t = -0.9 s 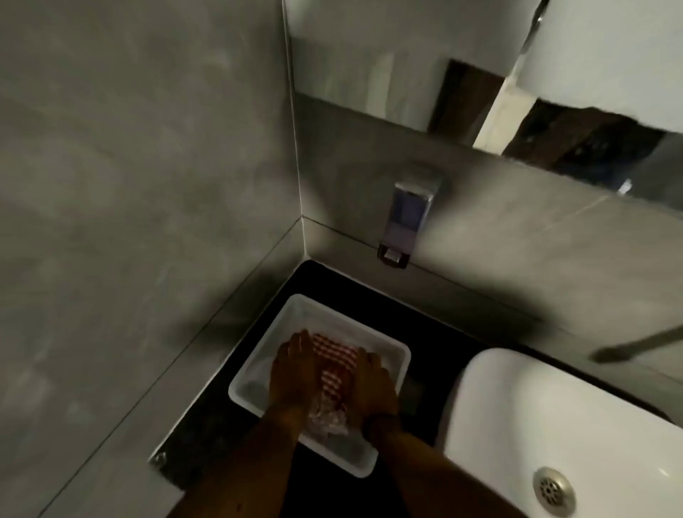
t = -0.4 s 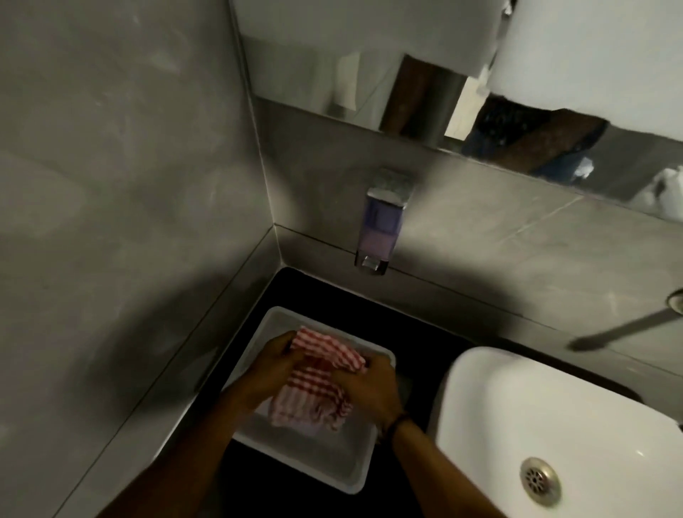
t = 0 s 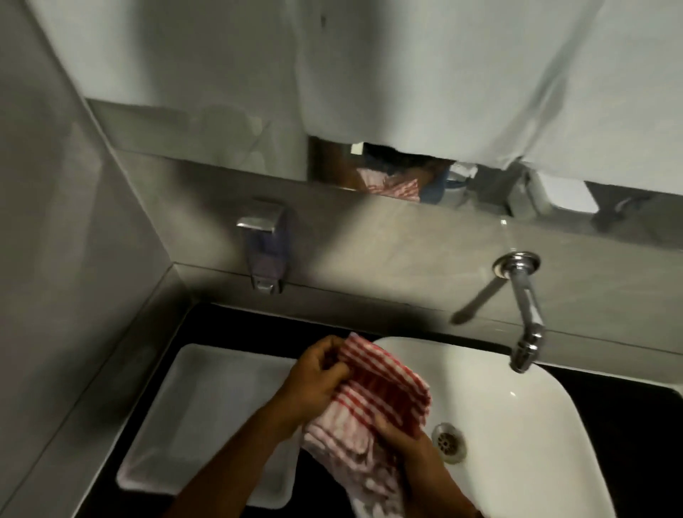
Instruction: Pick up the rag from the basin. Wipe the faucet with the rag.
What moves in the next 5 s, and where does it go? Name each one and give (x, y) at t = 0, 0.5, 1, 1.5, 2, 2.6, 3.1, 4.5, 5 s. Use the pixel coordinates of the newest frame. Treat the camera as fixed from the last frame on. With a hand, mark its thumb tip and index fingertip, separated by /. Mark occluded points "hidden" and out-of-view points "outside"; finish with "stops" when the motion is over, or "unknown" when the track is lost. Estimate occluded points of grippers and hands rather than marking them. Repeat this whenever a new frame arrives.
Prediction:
red and white checkered rag: (368, 417) outside (557, 265) (512, 302) (518, 283) (551, 288) (545, 271) (505, 301) (503, 355)
left hand: (352, 363)/(357, 351) (410, 398)/(375, 345) (411, 395)/(376, 344) (415, 396)/(378, 347) (417, 395)/(377, 346) (419, 403)/(383, 337) (418, 404)/(378, 347) (417, 397)/(376, 342) (412, 390)/(374, 341)
right hand: (362, 430)/(360, 409) (642, 324)/(621, 327) (507, 263)/(511, 277) (543, 268)/(494, 285) (494, 326)/(497, 301) (546, 273)/(504, 283) (518, 288)/(504, 270) (519, 267)/(517, 294) (539, 348)/(510, 338)

